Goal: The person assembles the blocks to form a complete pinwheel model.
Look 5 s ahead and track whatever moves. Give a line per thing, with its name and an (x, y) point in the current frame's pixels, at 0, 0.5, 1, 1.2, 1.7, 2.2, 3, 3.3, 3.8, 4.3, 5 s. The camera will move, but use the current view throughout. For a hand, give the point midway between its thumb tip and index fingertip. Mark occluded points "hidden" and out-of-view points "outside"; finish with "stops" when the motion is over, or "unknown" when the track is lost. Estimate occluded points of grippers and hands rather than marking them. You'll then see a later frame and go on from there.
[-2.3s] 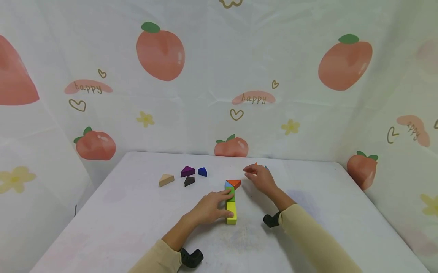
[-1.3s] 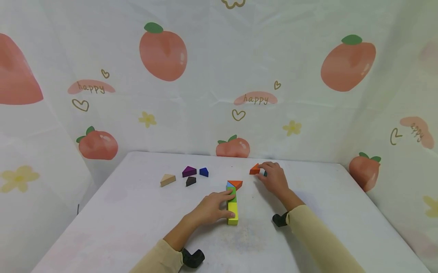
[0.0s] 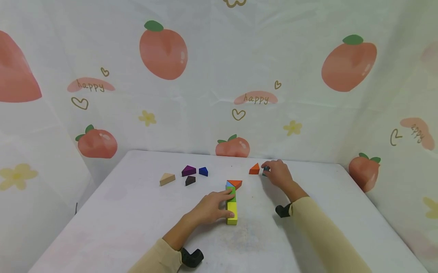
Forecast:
small teal triangular block: (267, 169) (260, 164) (248, 167) (244, 168) (237, 172) (235, 175) (231, 176) stops
right hand: (262, 171) (255, 167) (243, 169) (239, 170) (232, 175) (232, 173) (230, 174) (229, 174) stops

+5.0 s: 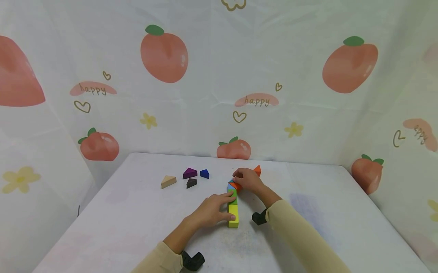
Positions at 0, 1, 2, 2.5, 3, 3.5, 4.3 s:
orange triangular block: (257, 171) hidden (256, 172) (256, 173) (254, 173) (251, 172) (241, 168)
right hand: (231, 180) (242, 170) (250, 172) (254, 173) (253, 173) (252, 172) (240, 169)

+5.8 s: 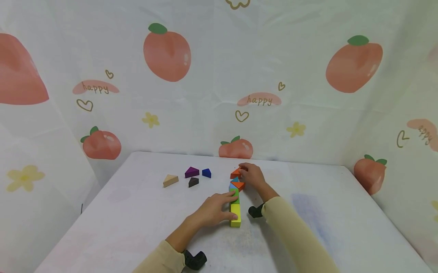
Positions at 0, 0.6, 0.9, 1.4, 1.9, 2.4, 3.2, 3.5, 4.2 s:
right hand: (237, 169) (234, 172) (233, 174) (233, 174) (233, 175) (233, 174) (239, 175) (241, 181) (235, 199)

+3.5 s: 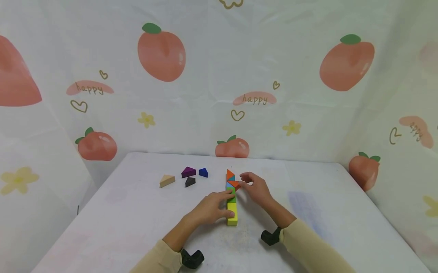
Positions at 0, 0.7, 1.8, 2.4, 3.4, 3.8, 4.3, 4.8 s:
small dark blue triangular block: (203, 173) (203, 173) (203, 173) (204, 173) (206, 175) (209, 175) (216, 178) (221, 179)
left hand: (234, 206) (226, 197) (209, 183) (207, 174) (204, 175) (207, 176) (215, 178) (220, 179)
right hand: (237, 180) (231, 198) (229, 203) stops

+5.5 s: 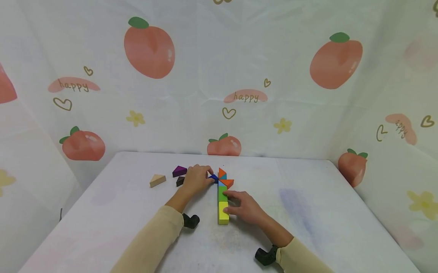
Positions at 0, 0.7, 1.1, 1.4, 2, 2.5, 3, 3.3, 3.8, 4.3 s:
left hand: (211, 178) (213, 177) (213, 176) (213, 176) (214, 176) (208, 173) (198, 167) (191, 166) (181, 167) (176, 169)

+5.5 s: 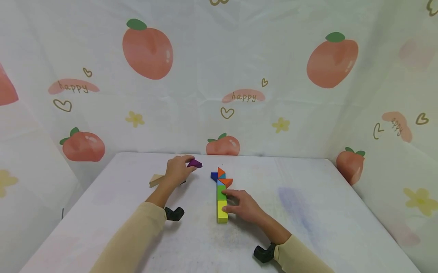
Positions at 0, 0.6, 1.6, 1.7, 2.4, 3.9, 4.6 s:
purple triangular block: (194, 164) (206, 174) (208, 178) stops
left hand: (193, 163) (206, 174) (207, 178) (207, 178) (209, 177) (209, 174) (195, 170)

